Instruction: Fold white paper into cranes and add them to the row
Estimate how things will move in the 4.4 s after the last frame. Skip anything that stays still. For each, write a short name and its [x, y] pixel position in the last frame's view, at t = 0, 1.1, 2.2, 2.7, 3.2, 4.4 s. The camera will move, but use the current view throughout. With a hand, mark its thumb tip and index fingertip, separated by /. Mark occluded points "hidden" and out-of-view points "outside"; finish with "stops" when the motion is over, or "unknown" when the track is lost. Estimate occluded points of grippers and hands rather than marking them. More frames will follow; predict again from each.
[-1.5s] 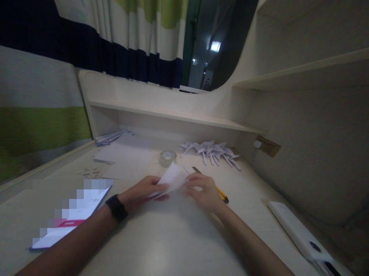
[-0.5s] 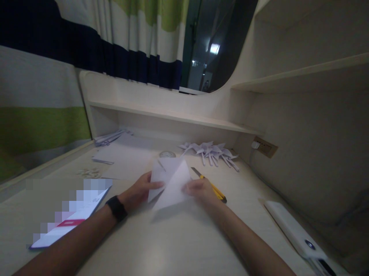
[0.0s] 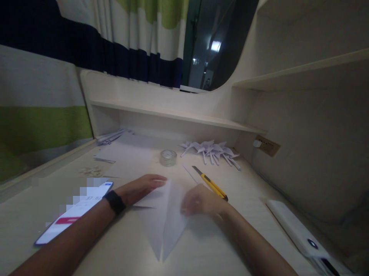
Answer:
white paper square: [165, 210] [173, 207] [175, 197] [175, 200] stops
left hand: [163, 183]/[169, 179] [177, 198]/[180, 179] [187, 198]/[185, 197] [181, 193]/[178, 194] [181, 194]/[178, 197] [181, 196]/[178, 200]
right hand: [185, 216]/[183, 212] [184, 195]/[183, 195] [184, 190]/[186, 194] [188, 195]/[183, 196] [188, 196]/[185, 198] [186, 197]/[185, 201]

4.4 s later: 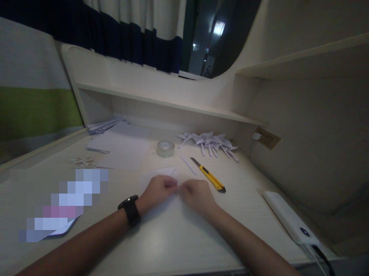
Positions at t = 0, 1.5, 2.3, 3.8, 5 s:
white paper square: [173, 193] [169, 197] [169, 194] [161, 196] [170, 193]
left hand: [179, 187]/[176, 192] [174, 186]/[176, 193] [175, 189]/[178, 192] [150, 160]/[145, 166] [170, 181]/[172, 184]
right hand: [184, 188]/[182, 192] [184, 185]/[183, 187] [183, 189]/[180, 189] [179, 197]/[177, 188] [179, 196]/[174, 179]

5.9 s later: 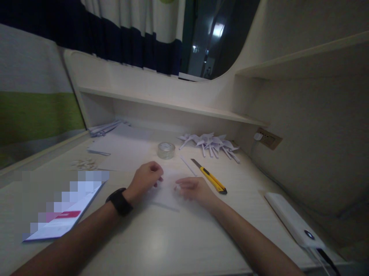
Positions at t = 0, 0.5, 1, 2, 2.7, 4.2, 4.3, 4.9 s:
white paper square: [168, 190] [161, 191] [163, 189] [174, 182] stops
left hand: [162, 170]/[162, 173] [157, 176]/[153, 172] [156, 171]/[157, 166] [171, 178]/[175, 179] [176, 180]/[173, 177] stops
right hand: [179, 193]/[176, 184] [177, 202]/[173, 189] [178, 197]/[175, 183] [180, 186]/[179, 179] [179, 187]/[178, 180] [180, 184]/[183, 183] [180, 185]/[183, 184] [184, 185]/[181, 184]

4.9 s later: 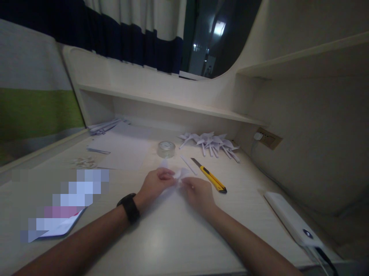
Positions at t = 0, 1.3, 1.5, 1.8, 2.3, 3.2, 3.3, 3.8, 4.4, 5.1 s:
right hand: [184, 184]/[181, 183] [184, 189]/[186, 193] [184, 189]/[186, 193] [184, 190]/[187, 194] [184, 191]/[186, 194] stops

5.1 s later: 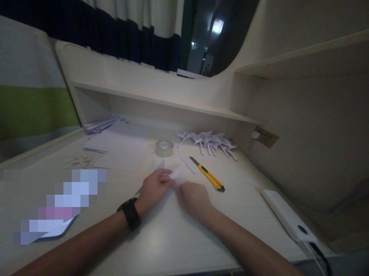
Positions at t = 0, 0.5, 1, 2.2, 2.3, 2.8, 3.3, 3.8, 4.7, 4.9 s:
left hand: [172, 180]/[172, 175] [172, 180]/[174, 172] stops
right hand: [180, 189]/[181, 193] [180, 186]/[181, 190] [179, 188]/[181, 192] [179, 184]/[181, 179] [179, 183]/[180, 178] [180, 181]/[180, 180] [181, 182]/[179, 182] [179, 182]/[182, 176] stops

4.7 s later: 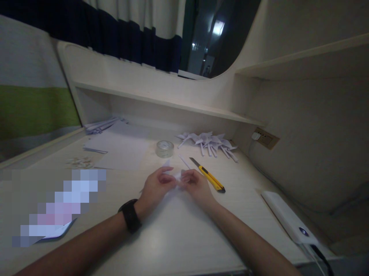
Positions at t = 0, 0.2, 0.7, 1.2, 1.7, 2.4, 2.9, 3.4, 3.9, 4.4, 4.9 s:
white paper square: [175, 179] [176, 179] [177, 179] [172, 179] [171, 176] [174, 182] [173, 185] stops
left hand: [178, 182]/[174, 170] [177, 181]/[175, 171] [178, 182]/[175, 172] [164, 177]/[161, 176] [164, 167]/[163, 165] unknown
right hand: [178, 183]/[182, 176] [179, 184]/[183, 176] [179, 185]/[185, 174] [185, 179]/[191, 170] [184, 178]/[187, 173] [184, 180]/[187, 174] [183, 183]/[186, 176] [182, 185]/[184, 179] [181, 186]/[180, 183] [180, 187]/[180, 184] [178, 189]/[179, 188]

